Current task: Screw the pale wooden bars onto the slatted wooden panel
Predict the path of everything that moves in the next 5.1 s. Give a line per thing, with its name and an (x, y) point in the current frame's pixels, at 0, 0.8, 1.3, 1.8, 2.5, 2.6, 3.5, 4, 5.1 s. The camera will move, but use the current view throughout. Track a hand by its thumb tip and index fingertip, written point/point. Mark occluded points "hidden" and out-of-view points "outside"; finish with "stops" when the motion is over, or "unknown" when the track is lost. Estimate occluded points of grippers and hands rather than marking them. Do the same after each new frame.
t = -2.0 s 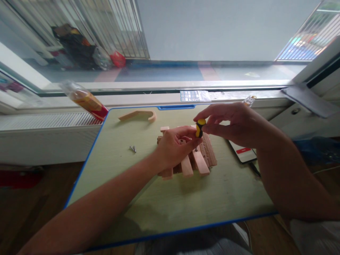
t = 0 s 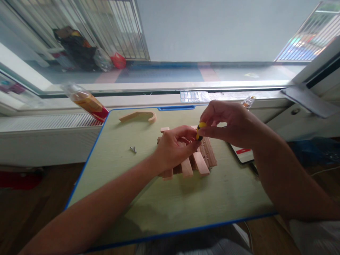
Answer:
left hand: (204, 144)/(201, 138) (203, 144)/(200, 141) (203, 144)/(201, 140) (203, 145)/(198, 140) (200, 143)/(197, 142) (199, 143)/(197, 142) (202, 143)/(198, 139) (201, 145)/(198, 141) (203, 144)/(196, 143)
right hand: (198, 136)/(206, 127) (199, 131)/(194, 123) (197, 133)/(200, 127) (193, 136)/(205, 127) (197, 134)/(195, 124) (199, 133)/(193, 125) (195, 138)/(202, 128) (202, 131)/(195, 125) (194, 137)/(203, 130)

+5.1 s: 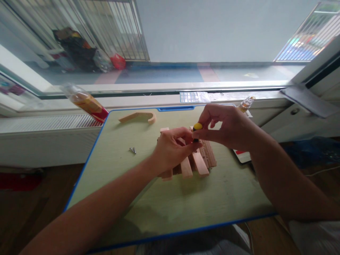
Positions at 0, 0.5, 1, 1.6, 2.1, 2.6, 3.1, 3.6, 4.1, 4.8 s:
right hand: (194, 138)/(202, 131) (199, 134)/(191, 126) (196, 137)/(196, 134) (194, 138)/(202, 129) (200, 135)/(193, 126) (197, 138)/(199, 132) (195, 139)/(201, 129) (199, 134)/(192, 128) (197, 138)/(202, 132) (195, 138)/(203, 129)

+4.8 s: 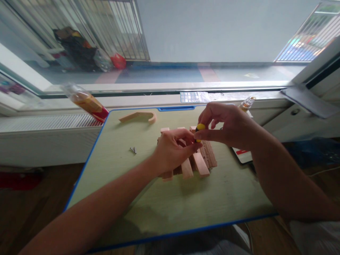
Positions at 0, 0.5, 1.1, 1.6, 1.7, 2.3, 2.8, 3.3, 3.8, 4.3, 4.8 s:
right hand: (196, 138)/(203, 129) (200, 138)/(196, 132) (197, 139)/(205, 130) (202, 134)/(196, 127) (203, 134)/(194, 127) (200, 136)/(200, 132) (195, 138)/(205, 129) (200, 135)/(195, 131) (197, 138)/(204, 131) (198, 135)/(198, 128) (198, 137)/(195, 133)

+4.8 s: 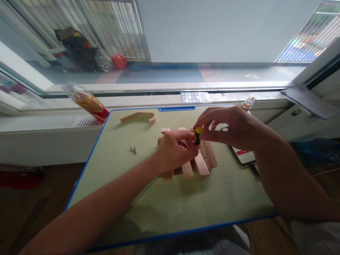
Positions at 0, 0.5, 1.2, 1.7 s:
right hand: (199, 137)/(196, 133) (199, 140)/(204, 133) (203, 134)/(195, 129) (201, 139)/(203, 134)

